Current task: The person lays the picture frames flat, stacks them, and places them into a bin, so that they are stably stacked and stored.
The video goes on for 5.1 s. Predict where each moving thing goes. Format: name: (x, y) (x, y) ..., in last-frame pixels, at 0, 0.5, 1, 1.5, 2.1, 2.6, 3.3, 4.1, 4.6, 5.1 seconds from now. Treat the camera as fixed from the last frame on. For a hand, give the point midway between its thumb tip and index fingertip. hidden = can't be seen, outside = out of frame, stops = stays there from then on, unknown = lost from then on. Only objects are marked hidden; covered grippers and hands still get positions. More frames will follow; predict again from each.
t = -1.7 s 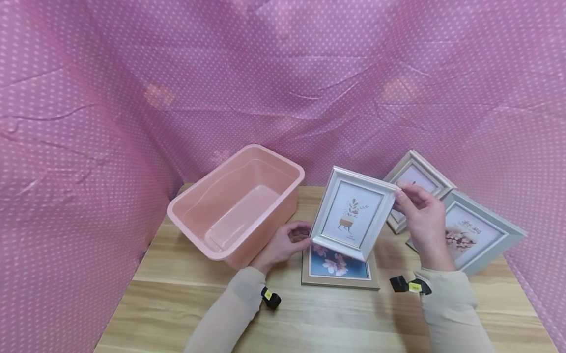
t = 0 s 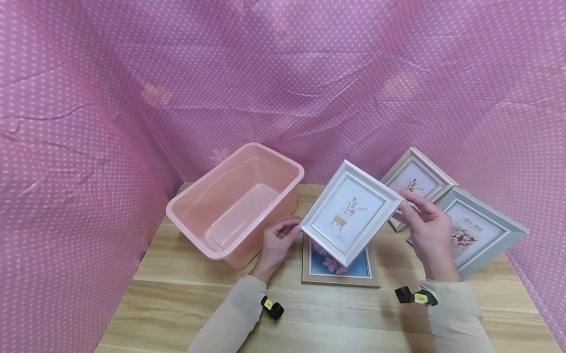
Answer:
white picture frame with plant print: (349, 214) (349, 217) (346, 218) (345, 218) (343, 219) (342, 221) (342, 227) (340, 233) (340, 235) (341, 240)
right hand: (396, 198) (397, 205) (394, 211) (392, 214) (390, 219) (389, 225) (389, 239) (383, 255) (383, 261) (381, 265)

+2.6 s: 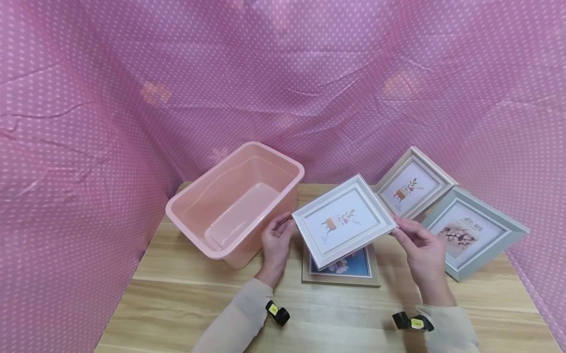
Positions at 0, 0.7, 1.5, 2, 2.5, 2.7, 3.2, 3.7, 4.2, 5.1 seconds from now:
white picture frame with plant print: (342, 221) (342, 227) (341, 233) (341, 235) (342, 240) (340, 242) (340, 246) (340, 250) stops
left hand: (288, 219) (289, 219) (292, 219) (295, 219) (296, 222) (296, 223) (298, 225) stops
right hand: (389, 225) (389, 238) (383, 255) (383, 261) (381, 265) (379, 268) (378, 272) (376, 274) (375, 277) (380, 272)

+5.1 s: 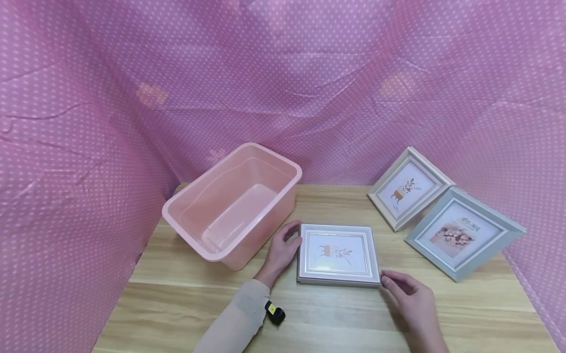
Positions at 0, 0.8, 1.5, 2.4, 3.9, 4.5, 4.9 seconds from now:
left hand: (297, 229) (295, 224) (307, 221) (328, 225) (361, 232) stops
right hand: (378, 273) (399, 253) (416, 245) (447, 245) (501, 254) (492, 248) (496, 255)

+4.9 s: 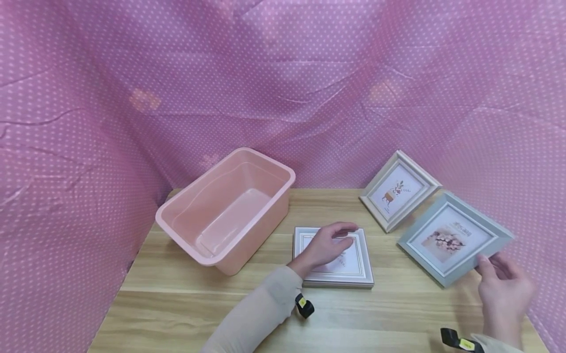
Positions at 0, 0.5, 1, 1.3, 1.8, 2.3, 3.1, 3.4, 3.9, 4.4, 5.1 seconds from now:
pale green picture frame with flower print: (450, 239) (452, 241) (446, 238) (435, 235) (416, 230) (394, 229) (373, 228) (367, 230) stops
left hand: (352, 233) (350, 232) (352, 232) (352, 231) (354, 231) (348, 229) (332, 225) (328, 225) (323, 229) (320, 246) (319, 254)
right hand: (482, 252) (483, 256) (478, 250) (465, 243) (446, 233) (426, 230) (402, 226) (395, 226) stops

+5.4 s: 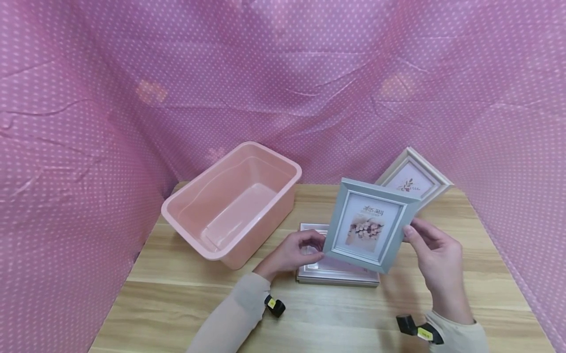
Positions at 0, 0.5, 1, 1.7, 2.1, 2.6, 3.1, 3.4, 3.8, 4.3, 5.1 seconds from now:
pale green picture frame with flower print: (369, 226) (364, 228) (360, 230) (357, 231) (354, 231) (352, 229) (352, 229) (350, 231) (349, 231) (348, 232) (343, 235)
left hand: (321, 250) (314, 246) (308, 245) (303, 239) (299, 237) (297, 231) (296, 227) (295, 227) stops
right hand: (402, 222) (405, 217) (408, 217) (404, 221) (402, 225) (399, 230) (399, 233) (397, 236) (394, 242) (394, 247) (386, 257)

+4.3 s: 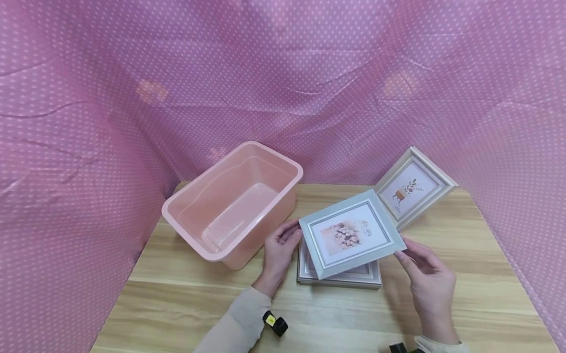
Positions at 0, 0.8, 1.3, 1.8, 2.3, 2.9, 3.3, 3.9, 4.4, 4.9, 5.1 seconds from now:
pale green picture frame with flower print: (349, 233) (344, 236) (342, 241) (342, 244) (339, 246) stops
left hand: (295, 226) (295, 223) (297, 221) (298, 223) (298, 224) (298, 225) (299, 226) (297, 222) (301, 217) (310, 215) (313, 214)
right hand: (396, 249) (388, 259) (382, 268) (379, 271) (375, 274) (373, 274) (376, 271) (394, 253) (412, 238) (421, 223) (425, 218)

